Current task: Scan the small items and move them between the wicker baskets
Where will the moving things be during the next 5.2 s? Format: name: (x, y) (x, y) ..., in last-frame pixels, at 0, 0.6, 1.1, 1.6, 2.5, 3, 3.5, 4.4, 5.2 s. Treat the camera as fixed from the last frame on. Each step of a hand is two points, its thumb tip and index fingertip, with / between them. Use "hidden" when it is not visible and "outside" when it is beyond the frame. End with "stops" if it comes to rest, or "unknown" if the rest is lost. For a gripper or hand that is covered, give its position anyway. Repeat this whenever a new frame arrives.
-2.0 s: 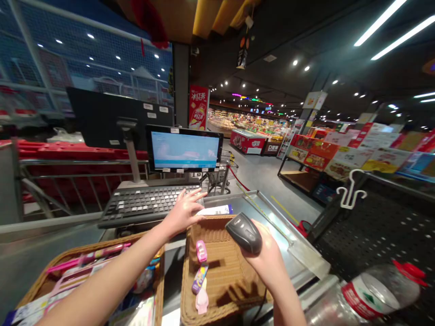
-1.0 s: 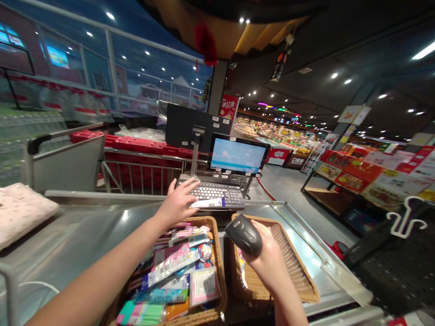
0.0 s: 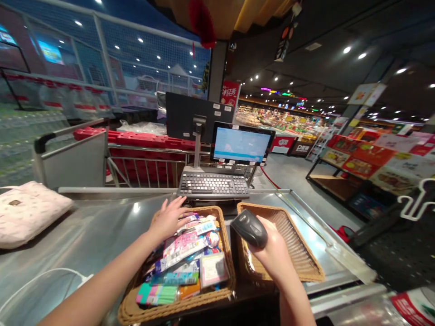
black handheld barcode scanner: (249, 229) (317, 233) (328, 229) (335, 231) (335, 231) (336, 232) (336, 232) (330, 229) (267, 218)
lilac rectangular case: (248, 250) (248, 250) (248, 250) (258, 249) (277, 248) (277, 247) (281, 239) (289, 222) (233, 188)
left hand: (189, 218)/(190, 212) (259, 235)/(258, 233) unknown
right hand: (253, 240)/(247, 225) (320, 245)/(314, 228) (328, 238)/(324, 227) (334, 238)/(331, 224) (334, 238)/(331, 226) (334, 239)/(332, 226) (335, 239)/(332, 226) (329, 235)/(324, 223) (272, 228)/(265, 212)

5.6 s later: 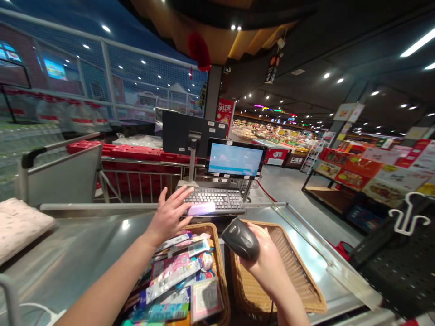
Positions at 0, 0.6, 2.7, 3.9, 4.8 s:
black handheld barcode scanner: (241, 240) (229, 248) (313, 240) (321, 244) (292, 228)
lilac rectangular case: (201, 209) (182, 223) (198, 231) stops
bright pink rounded case: hidden hidden (236, 246) (266, 272) (247, 209)
left hand: (192, 214)/(194, 208) (170, 230)/(172, 225) (254, 273)/(263, 269) (266, 269)/(266, 264) (244, 208)/(244, 207)
right hand: (246, 252)/(236, 234) (234, 264)/(224, 247) (318, 253)/(310, 235) (323, 253)/(317, 240) (295, 238)/(290, 222)

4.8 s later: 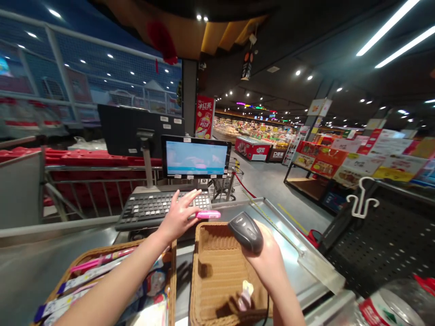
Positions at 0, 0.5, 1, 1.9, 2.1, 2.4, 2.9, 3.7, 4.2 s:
black handheld barcode scanner: (246, 233) (194, 249) (167, 264) (175, 276) (206, 268) (264, 266) (306, 272) (294, 257) (298, 259)
bright pink rounded case: (208, 215) (170, 212) (145, 217) (125, 264) (124, 263) stops
small pale pink bunny-shaped item: (245, 296) (245, 296) (245, 296) (245, 296) (245, 296) (245, 296) (246, 304) (236, 284) (241, 282)
left hand: (198, 215)/(199, 214) (149, 217)/(153, 215) (118, 224)/(123, 223) (105, 267)/(104, 271) (133, 258)/(137, 249) (203, 266)/(212, 249) (244, 309)/(255, 301) (232, 281)/(235, 273) (237, 281)/(240, 271)
right hand: (248, 244)/(245, 226) (199, 264)/(190, 246) (173, 282)/(163, 260) (180, 295)/(174, 270) (210, 287)/(205, 261) (264, 282)/(260, 262) (305, 285)/(306, 261) (294, 266)/(292, 246) (297, 269)/(296, 249)

